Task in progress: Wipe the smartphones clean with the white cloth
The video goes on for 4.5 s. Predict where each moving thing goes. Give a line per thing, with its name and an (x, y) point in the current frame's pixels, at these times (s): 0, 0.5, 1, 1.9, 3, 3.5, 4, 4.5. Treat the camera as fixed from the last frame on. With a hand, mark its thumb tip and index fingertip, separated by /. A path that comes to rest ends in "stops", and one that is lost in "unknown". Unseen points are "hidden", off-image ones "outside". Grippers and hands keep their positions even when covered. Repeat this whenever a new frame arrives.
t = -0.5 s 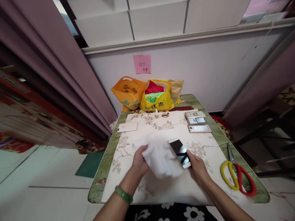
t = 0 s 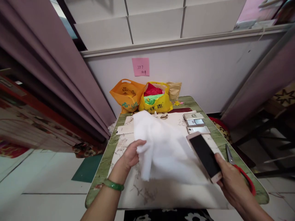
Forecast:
white cloth: (157, 166) (155, 172) (150, 175) (147, 173) (156, 161) (158, 157) (159, 165) (158, 161)
smartphone with black screen: (205, 157) (171, 149) (160, 155) (159, 148) (157, 150) (156, 148) (156, 147) (153, 148)
right hand: (214, 154)/(208, 161) (180, 147)/(179, 157) (165, 155)/(167, 164) (164, 150)/(165, 157) (163, 158)/(164, 163) (161, 160)/(163, 166) (162, 160)/(161, 163) (159, 160)/(157, 165)

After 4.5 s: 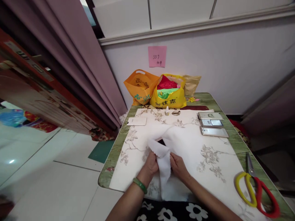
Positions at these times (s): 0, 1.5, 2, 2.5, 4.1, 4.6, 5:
white cloth: (166, 157) (156, 156) (157, 156) (158, 156) (169, 165) (161, 168) (158, 165)
smartphone with black screen: (162, 143) (160, 158) (162, 153) hidden (168, 148) (163, 149) (156, 146)
left hand: (161, 148)/(163, 148) (154, 151)/(159, 152) (159, 153)/(159, 152) unknown
right hand: (168, 156)/(165, 160) (164, 157)/(165, 150) (170, 158)/(172, 161) (167, 150)/(171, 154) (196, 130)/(188, 132) (180, 142)/(177, 139) (183, 148)/(184, 149)

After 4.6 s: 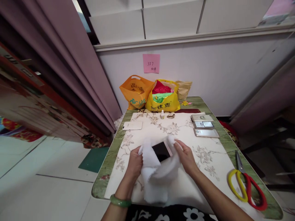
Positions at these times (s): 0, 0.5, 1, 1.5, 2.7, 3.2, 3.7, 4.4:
white cloth: (159, 171) (156, 168) (157, 169) (158, 170) (159, 172) (161, 170) (161, 156) (162, 160)
smartphone with black screen: (161, 152) (154, 150) (157, 150) (160, 150) (165, 157) (173, 165) (166, 137) (164, 141)
left hand: (149, 154)/(149, 150) (143, 153)/(142, 149) unknown
right hand: (176, 144)/(173, 141) (180, 150)/(180, 151) unknown

